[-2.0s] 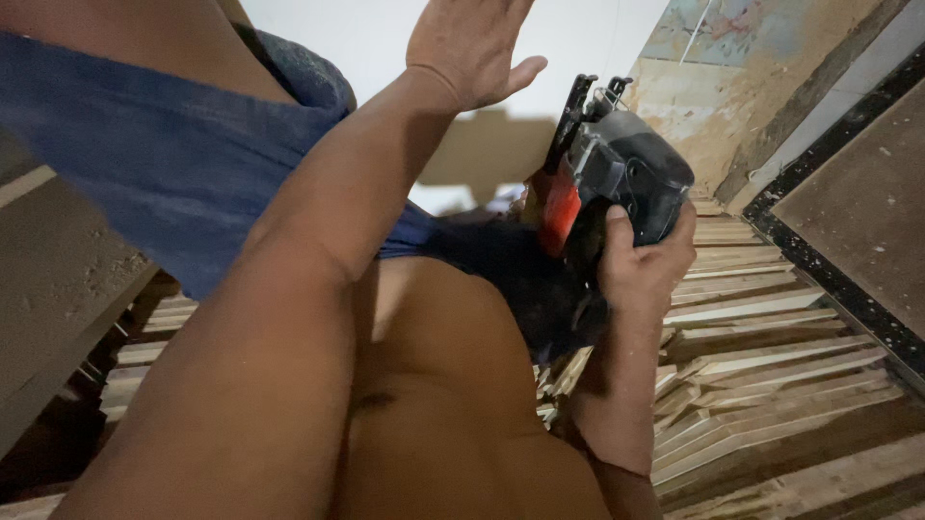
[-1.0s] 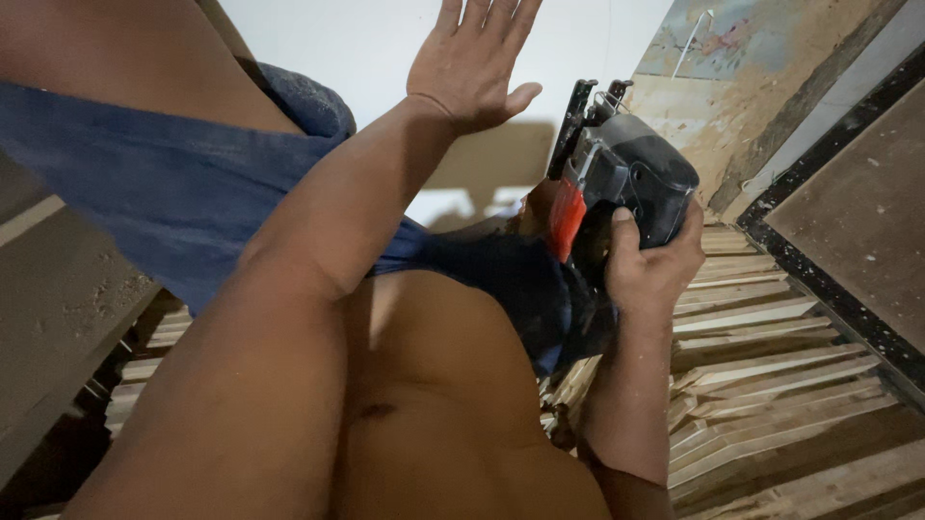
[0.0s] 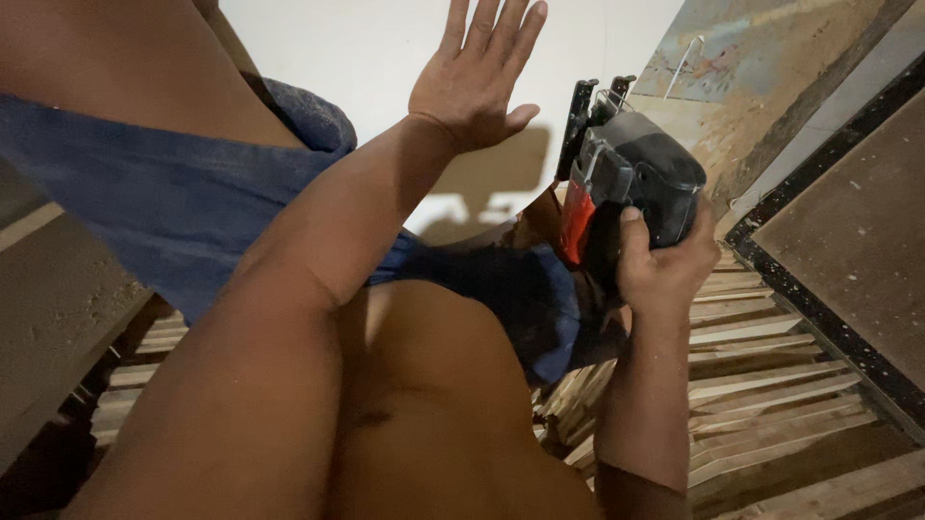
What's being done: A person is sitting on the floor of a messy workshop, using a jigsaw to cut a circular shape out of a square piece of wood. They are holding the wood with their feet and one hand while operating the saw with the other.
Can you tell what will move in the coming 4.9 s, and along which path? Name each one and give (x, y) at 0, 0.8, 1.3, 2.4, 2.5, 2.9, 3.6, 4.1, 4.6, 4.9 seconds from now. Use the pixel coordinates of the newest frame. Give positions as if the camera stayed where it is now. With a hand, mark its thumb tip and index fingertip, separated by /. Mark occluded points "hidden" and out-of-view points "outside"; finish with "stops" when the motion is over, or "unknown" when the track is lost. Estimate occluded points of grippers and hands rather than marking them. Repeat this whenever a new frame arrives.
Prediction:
black and red jigsaw: (624, 185) (636, 165) (643, 153) (659, 120) (659, 118) (665, 105) (668, 83) (671, 69) (672, 54) (675, 41)
white wooden board: (455, 91) (454, 79) (453, 77) (449, 65) (450, 66) (448, 65) (448, 61) stops
right hand: (635, 212)/(683, 189) (649, 192)/(696, 165) (657, 181)/(706, 147) (672, 151)/(730, 105) (674, 146)/(732, 98) (679, 134)/(739, 85) (682, 113)/(738, 64) (687, 101)/(749, 42) (686, 87)/(746, 23) (693, 79)/(752, 10)

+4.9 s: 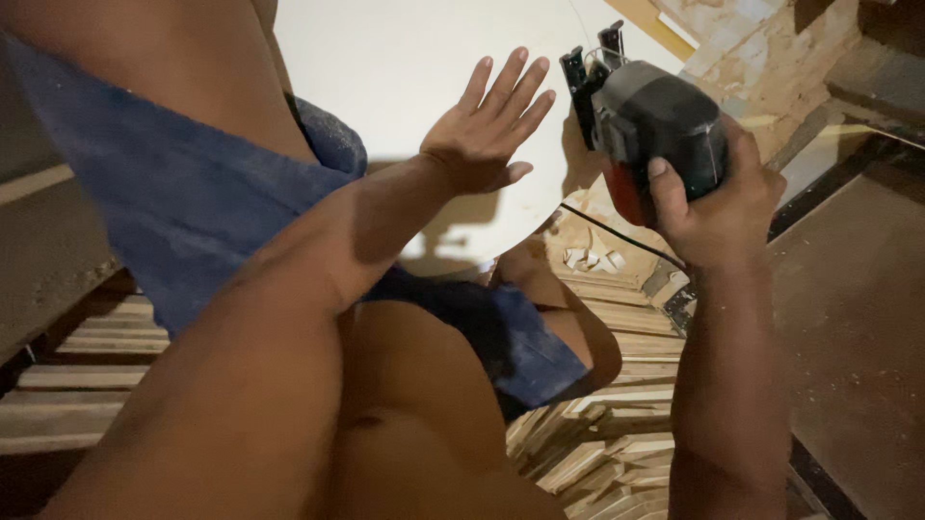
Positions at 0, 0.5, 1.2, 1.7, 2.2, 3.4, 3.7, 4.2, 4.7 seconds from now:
black and red jigsaw: (650, 133) (649, 123) (649, 106) (650, 96) (648, 81) (638, 56) (636, 51) (633, 41) (628, 33)
right hand: (662, 165)/(710, 122) (663, 154)/(707, 112) (665, 140)/(710, 84) (662, 129)/(708, 72) (661, 120)/(708, 56) (653, 98)/(699, 22) (649, 96)/(697, 12) (643, 90)/(690, 4) (640, 83)/outside

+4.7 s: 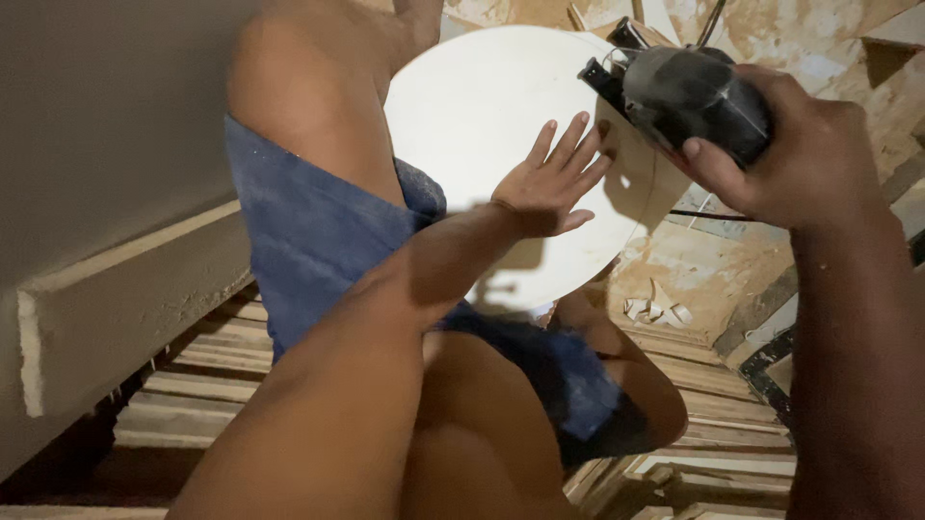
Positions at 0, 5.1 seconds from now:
black and red jigsaw: (685, 104) (681, 234)
right hand: (698, 145)/(739, 68) (695, 257)/(733, 236)

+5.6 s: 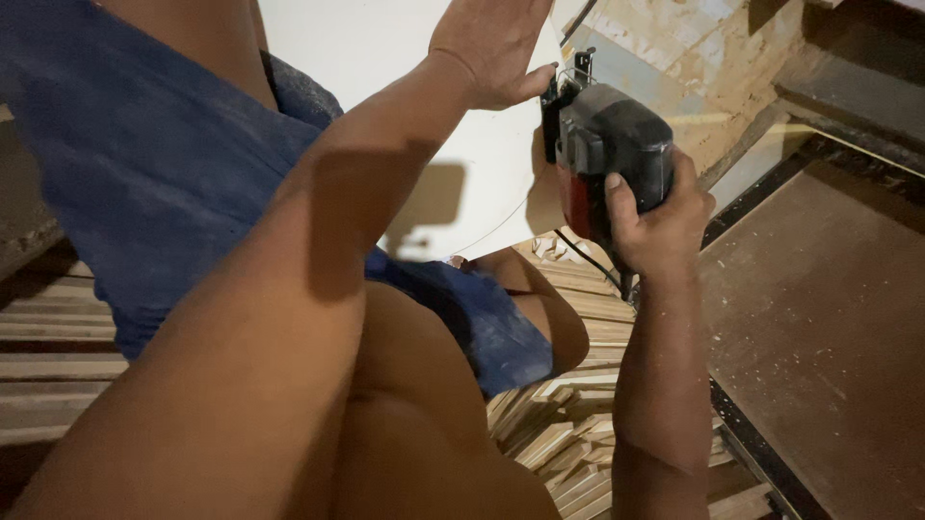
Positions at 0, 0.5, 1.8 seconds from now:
black and red jigsaw: (606, 155) (606, 146) (660, 173)
white wooden board: hidden (422, 110) (416, 92)
right hand: (618, 178)/(654, 154) (619, 170)/(655, 147) (696, 180)/(724, 163)

